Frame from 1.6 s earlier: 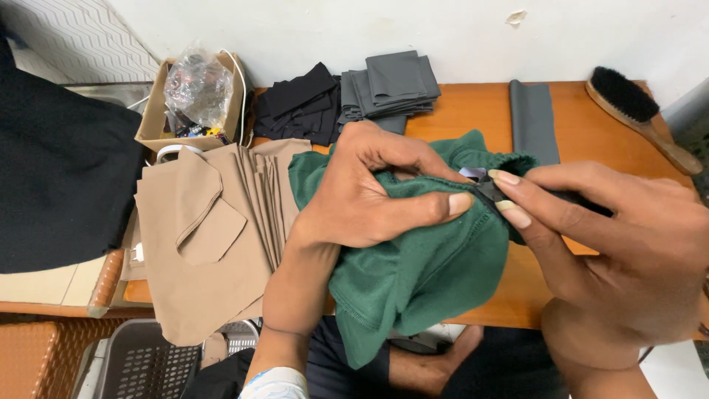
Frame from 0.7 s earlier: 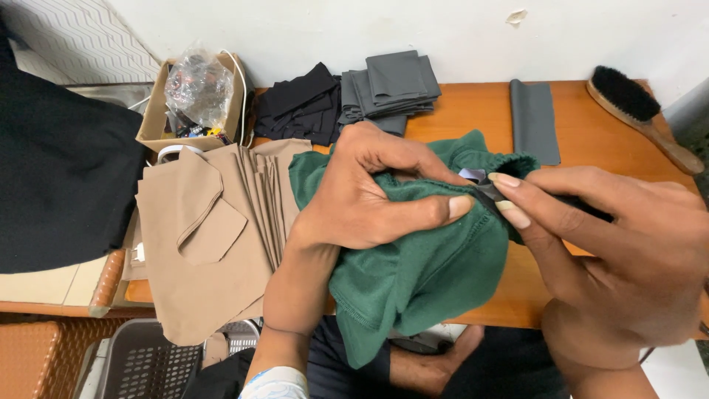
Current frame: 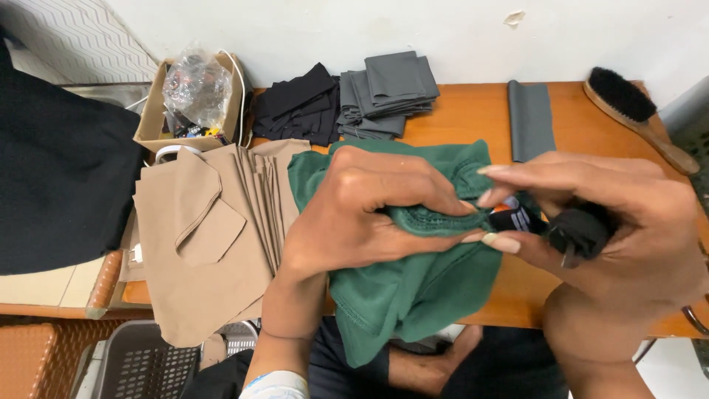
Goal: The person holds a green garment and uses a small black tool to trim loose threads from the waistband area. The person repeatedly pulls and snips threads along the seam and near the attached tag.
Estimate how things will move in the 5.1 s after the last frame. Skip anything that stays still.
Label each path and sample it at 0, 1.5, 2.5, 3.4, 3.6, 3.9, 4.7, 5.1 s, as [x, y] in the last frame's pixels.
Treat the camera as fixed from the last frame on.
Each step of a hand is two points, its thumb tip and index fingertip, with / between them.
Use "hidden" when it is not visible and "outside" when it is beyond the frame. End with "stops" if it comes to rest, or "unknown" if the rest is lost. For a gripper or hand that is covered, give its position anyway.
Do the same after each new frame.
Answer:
black thread snips: [580, 231] [590, 211] [593, 216] [555, 239] [555, 239] [556, 239] [554, 235] [572, 229]
left hand: [468, 237]/[462, 208] [466, 235]/[462, 233] [443, 244]/[447, 247] [444, 253]/[449, 247] [444, 250]/[450, 249] [442, 251]/[452, 248] [462, 229]/[430, 229] [464, 228]/[436, 229]
right hand: [503, 230]/[492, 171] [509, 201]/[523, 209] [574, 256]/[513, 195] [528, 241]/[497, 220] [527, 240]/[497, 222] [528, 241]/[503, 225] [472, 229]/[484, 222] [493, 221]/[499, 218]

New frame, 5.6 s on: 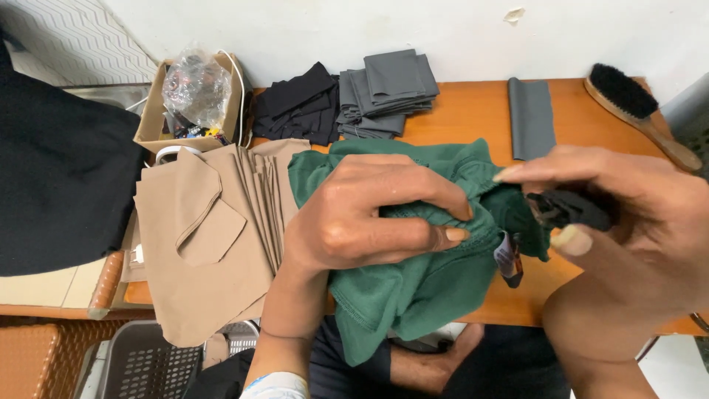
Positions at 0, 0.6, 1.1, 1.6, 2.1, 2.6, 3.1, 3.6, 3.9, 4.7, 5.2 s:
green garment: [415, 255] [423, 260] [423, 260] [423, 263] [421, 267] [419, 267] [417, 269] [421, 271] [422, 271] [420, 262] [417, 263]
black thread snips: [568, 211] [557, 241] [556, 252] [555, 250] [550, 252] [541, 254] [534, 257] [531, 262] [538, 260] [549, 268] [648, 228]
left hand: [460, 235]/[438, 232] [463, 241]/[423, 239] [463, 242]/[421, 240] [464, 250]/[426, 246] [463, 253]/[430, 250] [461, 253]/[427, 250] [463, 250]/[426, 249] [464, 252]/[425, 248] [460, 248]/[417, 246] [454, 234]/[418, 232] [451, 233]/[423, 234]
right hand: [560, 220]/[510, 178] [525, 246]/[489, 217] [522, 257]/[490, 232] [522, 257]/[492, 233] [514, 262]/[487, 236] [504, 261]/[485, 239] [501, 266]/[484, 246] [501, 272]/[486, 252] [511, 266]/[495, 249] [527, 245]/[480, 234] [562, 227]/[571, 241]

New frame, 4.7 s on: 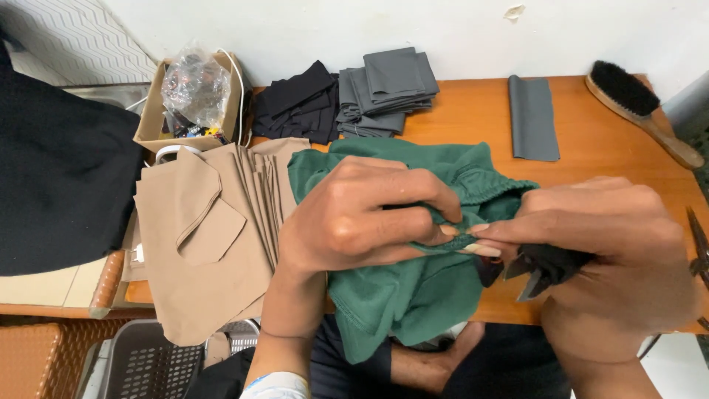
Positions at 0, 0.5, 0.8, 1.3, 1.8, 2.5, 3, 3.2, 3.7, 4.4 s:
green garment: [419, 260] [415, 261] [412, 253] [406, 224] [457, 230] [470, 279] [463, 301] [460, 295] [455, 360] [457, 344]
black thread snips: [548, 266] [648, 226] [615, 233] [519, 168] [601, 156] [589, 258] [549, 313] [549, 351] outside outside
left hand: [453, 233]/[417, 230] [450, 231]/[422, 232] [441, 223]/[409, 222] [382, 151]/[329, 158] [441, 167]/[476, 162] [446, 314]/[449, 331] outside/[456, 390] [468, 397]/[462, 351] outside outside
right hand: [526, 243]/[480, 232] [562, 225]/[571, 239] [517, 291]/[512, 180] [460, 206]/[458, 145] [516, 179]/[534, 156] [522, 269]/[522, 247] [495, 303]/[493, 289] [488, 336]/[486, 318] outside outside

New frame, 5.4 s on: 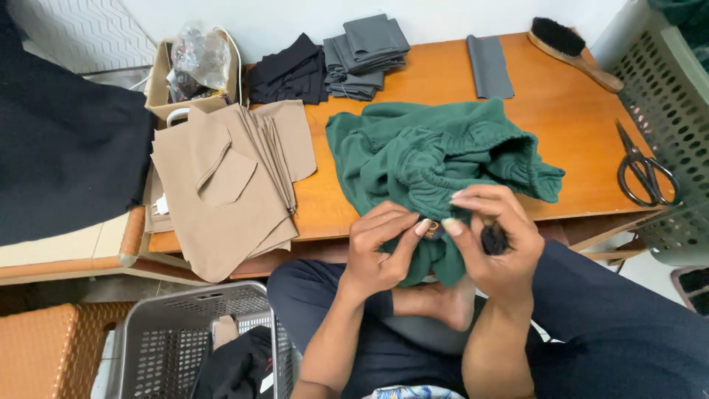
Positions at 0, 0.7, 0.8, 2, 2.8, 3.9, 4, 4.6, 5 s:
green garment: [434, 166] [431, 168] [430, 167] [438, 117] [460, 76] [454, 77] [456, 78] [452, 72] [456, 67]
black thread snips: [494, 238] [456, 259] [457, 258] [574, 105] [552, 54] [562, 56] [565, 62] [555, 42] [565, 36]
left hand: [425, 223]/[426, 225] [413, 214]/[415, 213] [413, 214]/[415, 213] [443, 83]/[446, 93] [459, 10]/[455, 36] outside/[467, 2] outside/[469, 2] outside/[455, 15] outside/[452, 5]
right hand: [444, 226]/[454, 201] [437, 215]/[431, 213] [436, 217]/[431, 214] [528, 60]/[532, 78] [491, 39]/[500, 42] [501, 61]/[500, 31] [508, 52]/[503, 46] [499, 33]/[507, 36] [508, 24]/[517, 31]

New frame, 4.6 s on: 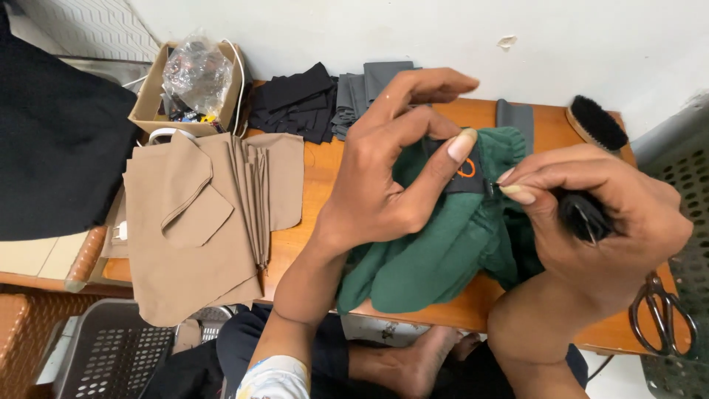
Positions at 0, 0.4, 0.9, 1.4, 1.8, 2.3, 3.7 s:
green garment: [443, 222] [447, 223] [453, 226] [440, 226] [440, 226] [440, 226] [454, 251]
black thread snips: [584, 216] [599, 208] [642, 222] [626, 228] [544, 225] [547, 219] [593, 224]
left hand: [463, 137]/[458, 153] [454, 132]/[455, 144] [456, 135]/[445, 158] [498, 172]/[471, 163] [436, 90]/[420, 96] [382, 83]/[371, 94] [493, 197]/[496, 178]
right hand: [514, 180]/[524, 180] [528, 167]/[538, 174] [568, 169]/[583, 185] [551, 174]/[576, 190] [474, 276]/[470, 169] [489, 225]/[477, 150] [516, 188]/[513, 178]

